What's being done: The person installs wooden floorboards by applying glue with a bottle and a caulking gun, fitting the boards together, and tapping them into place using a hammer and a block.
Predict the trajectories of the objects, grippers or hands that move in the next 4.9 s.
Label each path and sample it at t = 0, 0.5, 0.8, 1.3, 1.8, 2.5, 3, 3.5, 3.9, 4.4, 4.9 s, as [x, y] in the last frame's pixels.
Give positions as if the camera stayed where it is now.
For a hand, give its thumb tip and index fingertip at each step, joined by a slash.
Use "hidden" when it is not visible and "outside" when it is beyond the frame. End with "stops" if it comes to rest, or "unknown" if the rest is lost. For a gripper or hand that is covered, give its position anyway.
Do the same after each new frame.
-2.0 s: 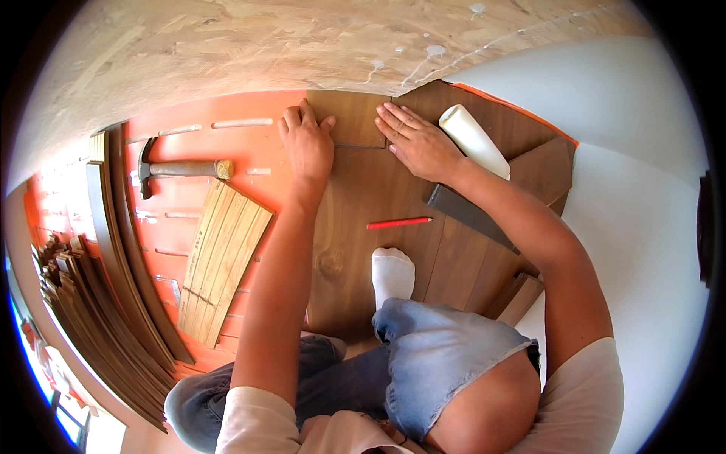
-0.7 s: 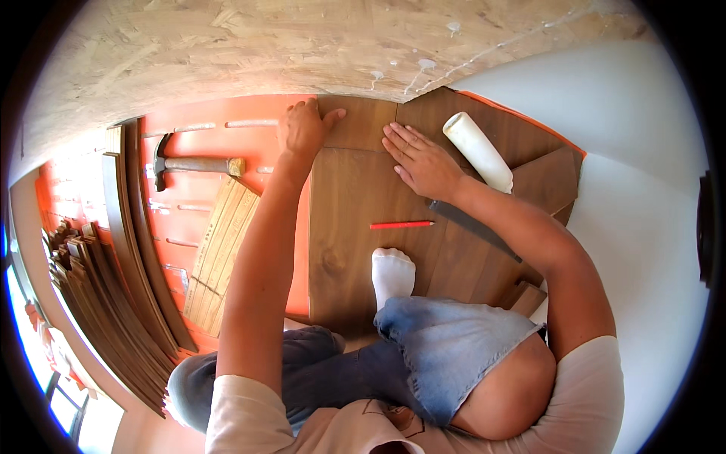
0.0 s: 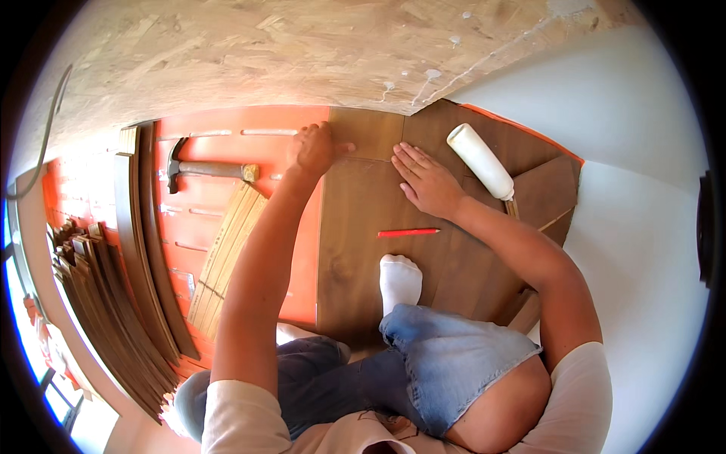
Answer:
claw hammer: [204, 169] [204, 169] [205, 168] [198, 205] [272, 178] [276, 187] [278, 195] [258, 185] [218, 187] [207, 180] [208, 186]
white glue bottle: [481, 161] [481, 161] [481, 161] [481, 161] [481, 161] [481, 161] [481, 161] [481, 161] [481, 161] [475, 154] [273, 227]
left hand: [348, 147]/[324, 140] [211, 167]/[206, 179] [213, 154]/[210, 172] [202, 183]/[205, 183] [286, 168]/[282, 168] [288, 184]/[284, 181] [289, 191]/[285, 186] [270, 177]/[265, 181] [229, 181]/[225, 182] [210, 191]/[200, 177] [206, 332]/[200, 320]
right hand: [405, 185]/[396, 159] [380, 197]/[379, 175] [369, 178]/[365, 159] [363, 165]/[365, 141] [362, 167]/[364, 141] [363, 176]/[366, 149] [361, 182]/[364, 153] [329, 202]/[328, 164] [398, 205]/[406, 181] [473, 170]/[490, 148] [284, 245]/[272, 211]

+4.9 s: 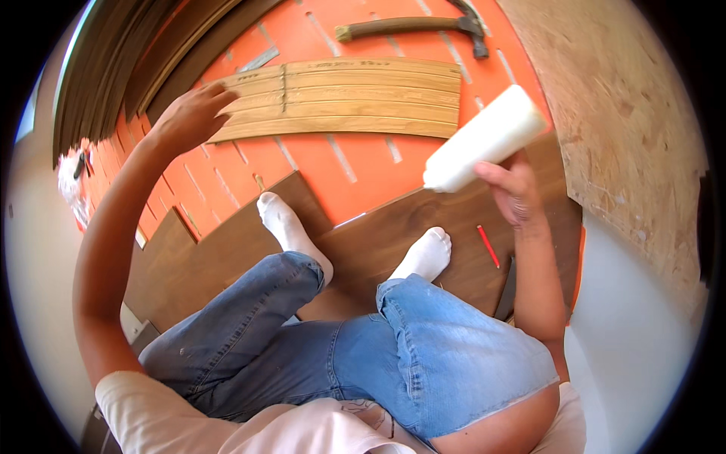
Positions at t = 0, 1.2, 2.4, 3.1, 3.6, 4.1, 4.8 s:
white glue bottle: [484, 140] [494, 117] [357, 162] [374, 205] [526, 193] [548, 218] [541, 219]
brown floorboard with pale grooved underside: [329, 99] [329, 99] [329, 99] [329, 99] [329, 99] [332, 99] [322, 70]
left hand: [222, 115]/[232, 96] [249, 278]/[250, 261] [260, 275]/[262, 261] [252, 245]/[253, 231] [257, 145]/[258, 112] [303, 137]/[305, 92] [266, 96]/[258, 71]
right hand: [481, 165]/[481, 125] [476, 127]/[490, 109] [340, 176]/[348, 153] [356, 218]/[361, 199] [527, 186]/[529, 181] [542, 209]/[559, 210] [549, 185]/[563, 173]

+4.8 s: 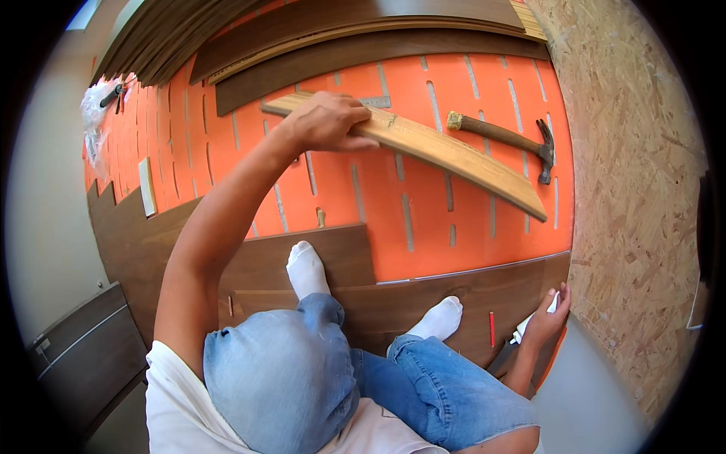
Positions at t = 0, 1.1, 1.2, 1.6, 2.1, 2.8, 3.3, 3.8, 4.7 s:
white glue bottle: [538, 316] [553, 316] stops
brown floorboard with pale grooved underside: [414, 140] [369, 161] [369, 165] [369, 175] [377, 189] [422, 212] [374, 160] [378, 132] [359, 138]
left hand: [365, 145]/[364, 116] [283, 153]/[257, 160] [285, 157]/[260, 163] [283, 170]/[263, 180] [292, 178]/[272, 184] [363, 188]/[342, 192] [341, 134]/[318, 149] [339, 106]/[324, 113] [213, 252]/[216, 245]
right hand: [554, 292]/[566, 284] [511, 277]/[516, 270] [519, 266]/[531, 259] [498, 245]/[518, 233] [524, 219]/[547, 213] [454, 256]/[452, 253] [463, 233]/[461, 222] [465, 254]/[464, 245] [469, 250]/[468, 241]

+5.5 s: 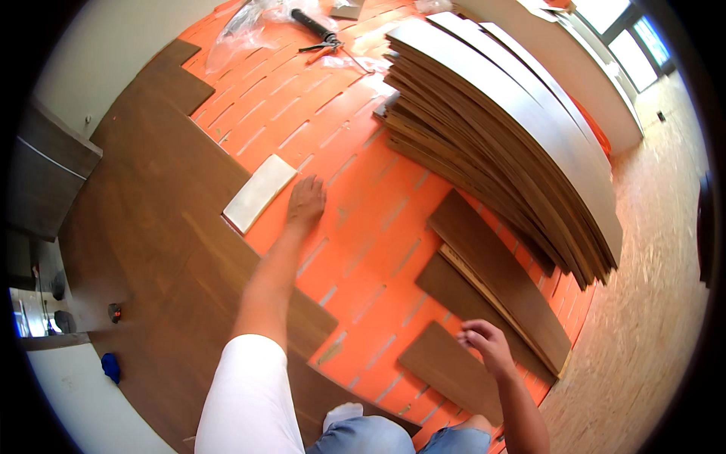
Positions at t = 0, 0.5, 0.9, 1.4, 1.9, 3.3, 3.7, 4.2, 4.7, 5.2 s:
black caulking gun with orange handle: [323, 33] [323, 33] [323, 33] [325, 24] outside outside outside outside stops
left hand: [324, 190]/[320, 178] [330, 201]/[326, 189] [337, 212]/[333, 199] [338, 215]/[335, 200] [335, 213]/[333, 198] [567, 437]/[565, 440] outside outside stops
right hand: [469, 333]/[464, 327] [339, 116]/[333, 119] [334, 56]/[334, 62] [327, 40]/[332, 40] [329, 14]/[337, 4] unknown

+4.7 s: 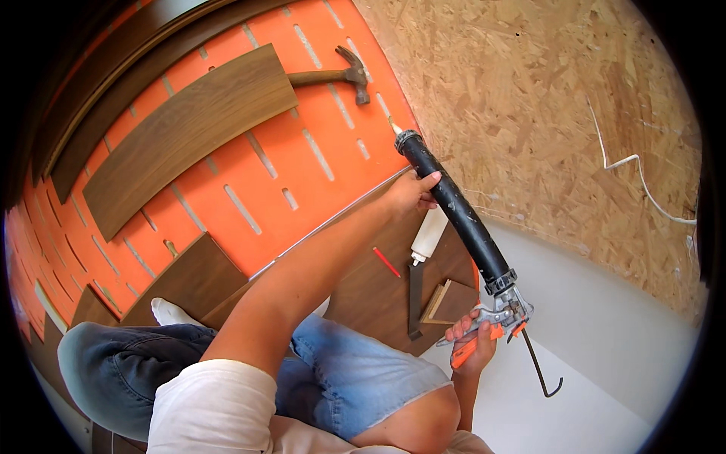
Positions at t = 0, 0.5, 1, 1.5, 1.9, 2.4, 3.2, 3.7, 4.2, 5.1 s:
brown floorboard with pale grooved underside: [187, 128] [187, 128] [187, 128] [187, 128] [187, 128] [187, 128] [187, 128] [187, 128] [187, 128] [263, 102]
black caulking gun with orange handle: [476, 238] [477, 243] [439, 261] [412, 279] [419, 288] [419, 288] [257, 264] [62, 250] [49, 249] [48, 238]
left hand: [438, 171]/[440, 179] [441, 179]/[445, 188] [399, 204]/[398, 197] [350, 225]/[357, 227] [354, 234]/[361, 235] [355, 237]/[366, 241] [177, 218]/[196, 188] [64, 226]/[74, 223] [43, 241]/[49, 246] [80, 211]/[83, 195]
right hand: [489, 321]/[476, 313] [528, 345]/[490, 314] [487, 359]/[463, 337] [477, 352]/[465, 340] [479, 358]/[471, 348] [536, 363]/[497, 335] [452, 303]/[443, 258] [158, 289]/[158, 278] [225, 190]/[225, 193] [285, 128]/[281, 124]

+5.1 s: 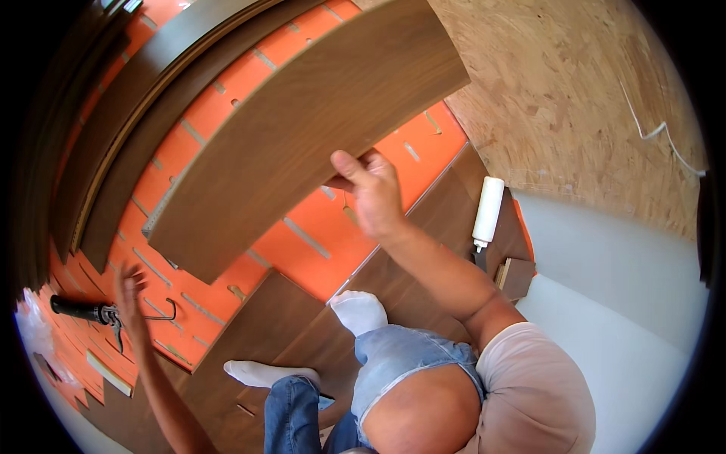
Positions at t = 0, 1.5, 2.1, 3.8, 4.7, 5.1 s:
brown floorboard with pale grooved underside: [301, 127] [361, 194] [369, 200] [372, 203] [365, 199] [367, 191]
left hand: [127, 278]/[126, 260] [280, 283]/[267, 268] [285, 271]/[269, 260] [302, 276]/[276, 255] [279, 261]/[261, 244] [303, 229]/[284, 218]
right hand: [340, 150]/[331, 147] [417, 172]/[412, 190] [423, 167]/[422, 187] [432, 165]/[432, 183] [418, 166]/[418, 188] [419, 131]/[428, 134]

